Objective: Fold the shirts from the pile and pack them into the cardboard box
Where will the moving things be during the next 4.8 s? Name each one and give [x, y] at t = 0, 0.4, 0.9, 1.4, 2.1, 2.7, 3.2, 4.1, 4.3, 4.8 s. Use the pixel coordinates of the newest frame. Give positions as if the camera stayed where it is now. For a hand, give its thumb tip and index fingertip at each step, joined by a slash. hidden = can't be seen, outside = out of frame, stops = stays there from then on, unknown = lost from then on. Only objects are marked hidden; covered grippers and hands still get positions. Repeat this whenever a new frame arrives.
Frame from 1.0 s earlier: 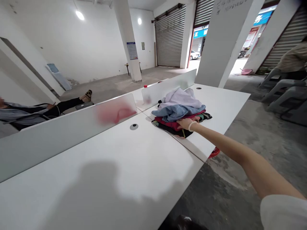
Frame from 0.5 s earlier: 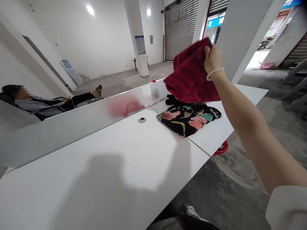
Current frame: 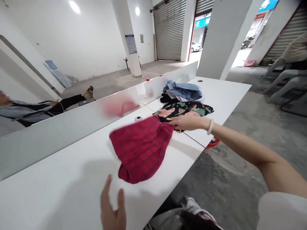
red plaid shirt: [161, 116] [146, 142] [144, 143] [110, 137] [111, 158] [108, 161] [114, 183] [84, 203] [96, 183] [118, 189]
left hand: [121, 189]/[110, 176] [136, 170]/[137, 159] [120, 158]/[119, 151] [12, 187]/[0, 173] [94, 181]/[89, 176] [90, 180]/[91, 177] outside/[102, 228] unknown

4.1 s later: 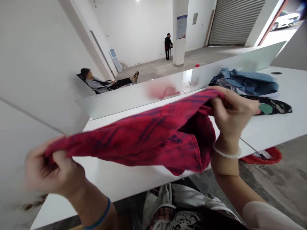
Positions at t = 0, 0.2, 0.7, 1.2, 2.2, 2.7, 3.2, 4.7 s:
red plaid shirt: [151, 135] [147, 134] [151, 151] [155, 149] [149, 147] [148, 152] [151, 150] [132, 132]
left hand: [60, 150]/[60, 135] [96, 114]/[95, 106] [140, 134]/[140, 130] [134, 131]/[136, 130] [138, 163]/[140, 163] [95, 210]/[98, 202] [158, 123]/[156, 119] unknown
right hand: [213, 95]/[203, 88] [178, 88]/[175, 84] [158, 134]/[156, 130] [167, 137]/[165, 137] [174, 142]/[172, 140] [196, 127]/[194, 124] [192, 131]/[192, 130] [166, 45]/[173, 34]

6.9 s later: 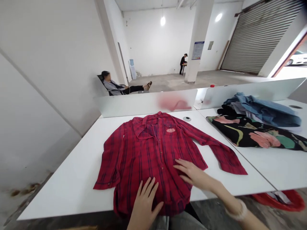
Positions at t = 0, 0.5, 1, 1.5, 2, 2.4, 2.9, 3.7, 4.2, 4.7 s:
red plaid shirt: [154, 158] [154, 158] [156, 158] [158, 157] [159, 158] [157, 157] [157, 152] [158, 155] stops
left hand: [159, 199]/[159, 182] [161, 207]/[161, 185] [159, 204]/[160, 184] [155, 199]/[159, 183] [154, 199]/[159, 183] [153, 196]/[159, 181] [155, 174]/[156, 164] [148, 199]/[154, 188] [146, 200]/[152, 191] [147, 203]/[151, 183]
right hand: [180, 172]/[172, 164] [194, 199]/[192, 183] [197, 194]/[193, 187] [206, 197]/[201, 187] [211, 195]/[207, 182] [211, 188]/[204, 174] [205, 177]/[196, 161] [213, 186]/[207, 173] [213, 178]/[209, 164] [218, 177]/[218, 168]

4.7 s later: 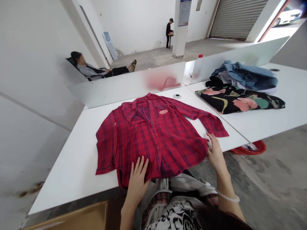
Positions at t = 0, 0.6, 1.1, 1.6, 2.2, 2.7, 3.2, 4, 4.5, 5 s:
left hand: [148, 175]/[148, 160] [144, 175]/[149, 160] [137, 181]/[141, 165] [134, 184]/[140, 167] [149, 181]/[155, 170] unknown
right hand: [206, 144]/[205, 136] [216, 150]/[210, 144] [211, 154]/[206, 146] [140, 109]/[142, 113] [138, 101]/[140, 100] [141, 97]/[143, 96] [144, 100]/[145, 98] [143, 106]/[143, 105] [148, 101]/[145, 98] [146, 103]/[145, 101]

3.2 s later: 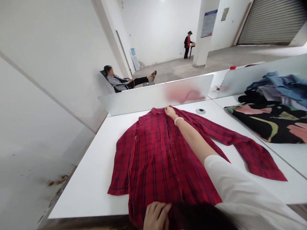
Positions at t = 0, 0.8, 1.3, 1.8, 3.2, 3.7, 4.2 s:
red plaid shirt: [167, 160] [165, 158] [169, 157] [170, 158] [177, 156] [179, 156] hidden
right hand: [163, 111]/[165, 110] [162, 118]/[162, 117] [167, 113]/[164, 109] [165, 115]/[165, 113] [163, 115]/[161, 112] [159, 121]/[160, 115] [175, 160]/[169, 147]

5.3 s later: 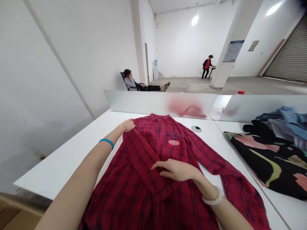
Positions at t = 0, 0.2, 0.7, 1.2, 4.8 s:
red plaid shirt: [156, 169] [158, 168] [155, 171] [153, 175] [144, 178]
left hand: [135, 130]/[134, 129] [139, 128]/[138, 126] [144, 135]/[144, 137] [110, 177]/[114, 169] [117, 187]/[128, 181]
right hand: [161, 175]/[151, 171] [166, 173]/[158, 169] [153, 174]/[148, 161] [148, 170]/[146, 159] unknown

